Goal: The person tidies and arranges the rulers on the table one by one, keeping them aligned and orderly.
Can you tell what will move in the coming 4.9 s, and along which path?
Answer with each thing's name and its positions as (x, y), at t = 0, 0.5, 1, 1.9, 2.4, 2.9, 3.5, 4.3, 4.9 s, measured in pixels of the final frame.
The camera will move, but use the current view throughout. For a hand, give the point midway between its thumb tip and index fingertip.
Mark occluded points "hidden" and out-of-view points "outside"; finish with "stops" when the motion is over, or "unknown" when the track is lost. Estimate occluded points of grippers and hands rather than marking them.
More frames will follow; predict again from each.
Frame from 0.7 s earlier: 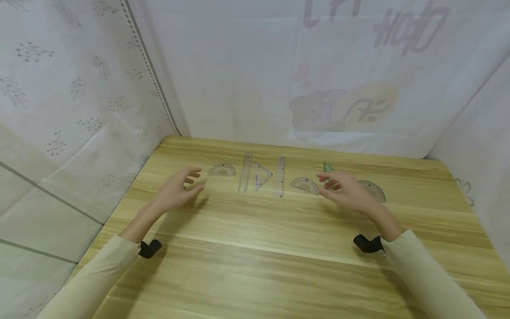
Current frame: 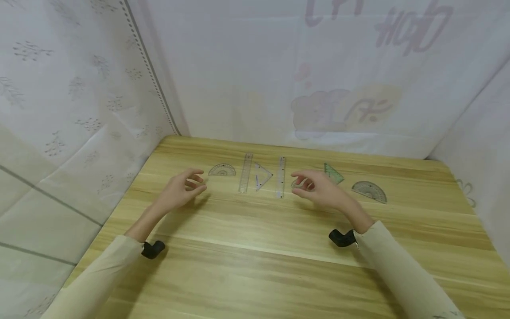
left hand: (197, 180) (199, 179) (196, 179) (198, 177) (201, 175) (200, 173) (206, 173) stops
right hand: (287, 184) (283, 186) (281, 189) (263, 182) (249, 177) (241, 172) (233, 172) (229, 175) (223, 173)

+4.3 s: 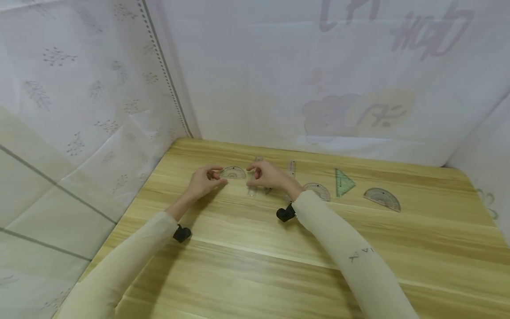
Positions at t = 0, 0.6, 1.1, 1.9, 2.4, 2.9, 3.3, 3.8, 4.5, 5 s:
right hand: (239, 178) (234, 175) stops

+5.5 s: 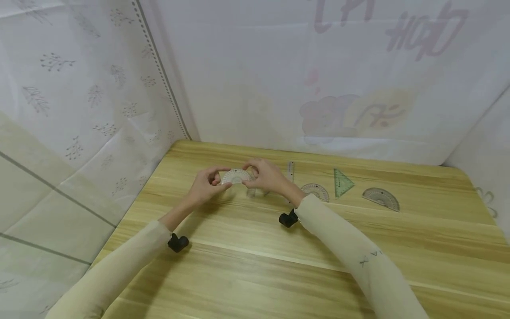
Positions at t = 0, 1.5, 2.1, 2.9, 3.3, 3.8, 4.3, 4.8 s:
small clear protractor: (236, 177) (259, 190) (264, 192) (267, 205) (264, 209) (253, 210) (246, 212) (244, 213)
left hand: (223, 177) (248, 191) (252, 194) (256, 205) (251, 211) (241, 211) (233, 212) (231, 215)
right hand: (236, 177) (261, 192) (266, 196) (270, 208) (265, 213) (254, 214) (247, 214) (244, 215)

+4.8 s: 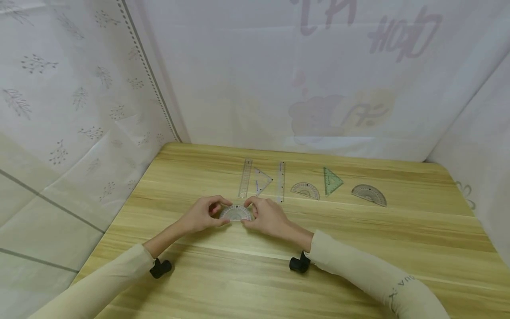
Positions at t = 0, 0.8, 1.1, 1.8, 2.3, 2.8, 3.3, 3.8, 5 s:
left hand: (224, 216) (222, 217) (222, 218) (222, 218) (221, 213) (220, 201) (227, 193) (229, 192) (230, 189)
right hand: (236, 216) (234, 218) (233, 218) (233, 219) (239, 215) (253, 209) (254, 197) (255, 188) (254, 172)

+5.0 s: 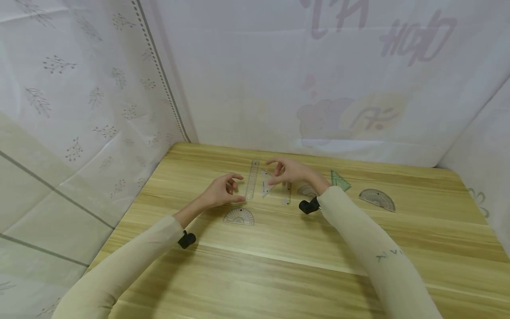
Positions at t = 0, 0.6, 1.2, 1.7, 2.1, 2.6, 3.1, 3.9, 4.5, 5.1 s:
right hand: (261, 173) (258, 171) (254, 168) (252, 167) (251, 167) (252, 168) (251, 167) (252, 168) (254, 167) (254, 162)

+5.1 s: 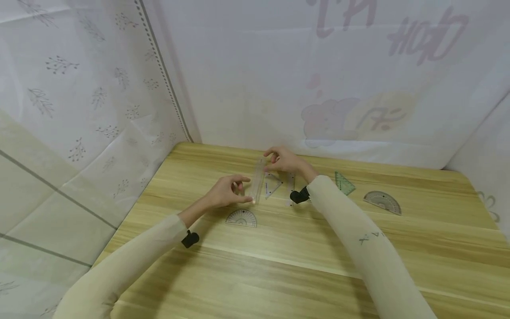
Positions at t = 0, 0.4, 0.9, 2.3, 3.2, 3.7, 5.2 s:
clear pinkish straight ruler: (257, 182) (259, 183) (260, 184) (264, 193) (277, 206) (282, 215) (271, 226)
left hand: (244, 191) (247, 194) (246, 199) (253, 211) (262, 226) (266, 237) (257, 251)
right hand: (257, 163) (257, 161) (258, 160) (266, 165) (279, 177) (286, 186) (271, 201)

